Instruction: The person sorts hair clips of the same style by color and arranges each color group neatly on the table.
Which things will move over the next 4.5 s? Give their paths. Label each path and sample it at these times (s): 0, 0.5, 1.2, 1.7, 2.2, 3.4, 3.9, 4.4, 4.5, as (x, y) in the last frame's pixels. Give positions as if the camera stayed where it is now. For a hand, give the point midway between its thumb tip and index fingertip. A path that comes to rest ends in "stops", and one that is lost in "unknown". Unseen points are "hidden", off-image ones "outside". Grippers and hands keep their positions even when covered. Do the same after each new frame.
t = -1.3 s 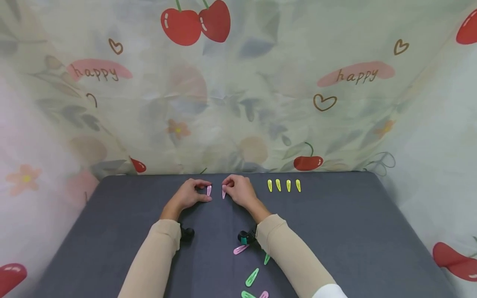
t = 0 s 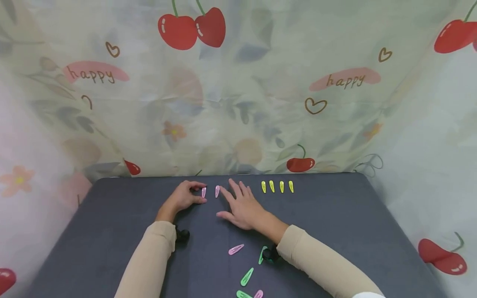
pink hair clip: (236, 249) (236, 249) (236, 249) (236, 256) (240, 248) (234, 192) stops
right hand: (219, 198) (227, 222) (236, 246) (237, 251) (239, 244) (233, 184) (232, 185) (229, 181) (227, 180)

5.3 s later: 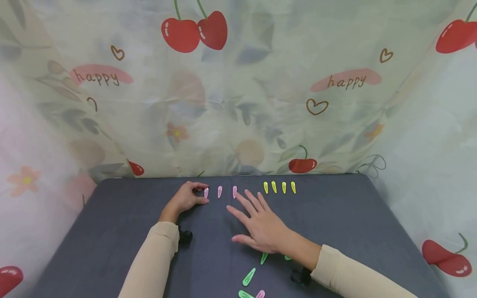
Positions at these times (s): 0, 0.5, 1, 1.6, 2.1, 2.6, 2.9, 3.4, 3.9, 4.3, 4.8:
pink hair clip: (260, 295) (260, 295) (260, 295) (260, 293) (263, 292) (262, 270) (258, 245) (252, 205) (246, 192) stops
right hand: (230, 220) (244, 256) (254, 275) (259, 286) (265, 285) (260, 259) (256, 236) (250, 198) (245, 185) (242, 184) (244, 189)

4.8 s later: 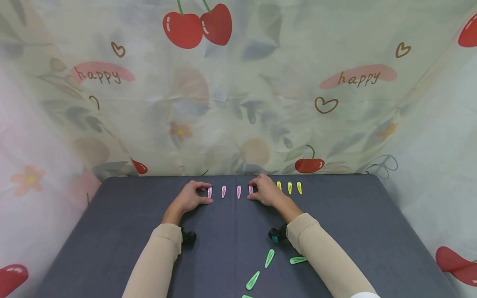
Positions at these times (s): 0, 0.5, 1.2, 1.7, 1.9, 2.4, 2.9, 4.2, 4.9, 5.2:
green hair clip: (247, 296) (247, 296) (247, 296) (247, 296) (247, 296) (247, 296) outside (253, 292) (247, 273) (240, 271)
left hand: (214, 191) (214, 191) (214, 183) (229, 212) (238, 229) (254, 269) (250, 290) (256, 289) (252, 267) (240, 264)
right hand: (248, 189) (247, 187) (254, 205) (277, 230) (283, 237) (292, 250) (294, 255) stops

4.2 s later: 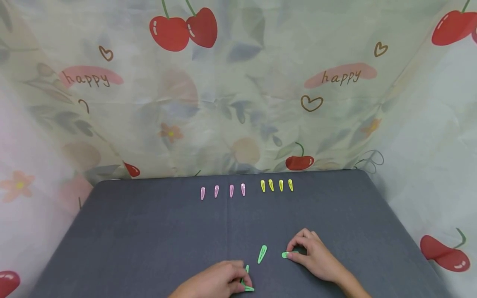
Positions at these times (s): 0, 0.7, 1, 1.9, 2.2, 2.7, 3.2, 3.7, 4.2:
green hair clip: (247, 288) (240, 270) (234, 268) (201, 216) stops
green hair clip: (288, 254) (289, 255) (289, 255) (288, 254) (288, 254) (289, 254) (291, 246) (286, 234) (260, 221)
left hand: (248, 284) (244, 263) (233, 261) (204, 211) (205, 209) (204, 214) stops
right hand: (285, 250) (285, 251) (285, 251) (285, 251) (285, 250) (285, 250) (291, 244) (283, 228) (257, 213)

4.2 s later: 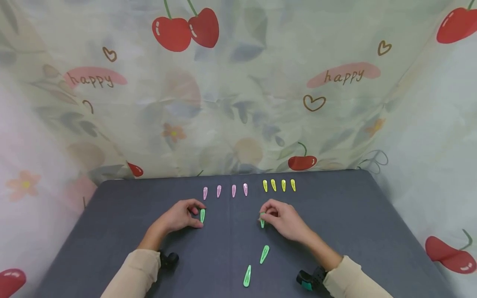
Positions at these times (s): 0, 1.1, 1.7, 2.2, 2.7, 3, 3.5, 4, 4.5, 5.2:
green hair clip: (265, 254) (265, 254) (265, 254) (265, 254) (265, 254) (265, 254) (265, 254) (264, 252) (266, 240) (246, 209)
green hair clip: (262, 221) (217, 213) stops
right hand: (259, 213) (217, 205) (217, 200) (224, 211) (246, 234) (256, 242) (261, 251) (263, 251) (265, 238) (246, 209)

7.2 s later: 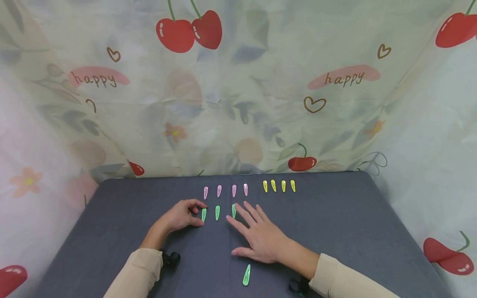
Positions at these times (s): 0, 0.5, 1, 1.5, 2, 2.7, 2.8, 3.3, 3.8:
green hair clip: (247, 275) (247, 275) (247, 275) (248, 282) (248, 281) (255, 229) (255, 224) (249, 209) (247, 209)
right hand: (230, 230) (242, 254) (242, 269) (248, 276) (245, 278) (251, 223) (251, 218) (247, 203) (245, 203)

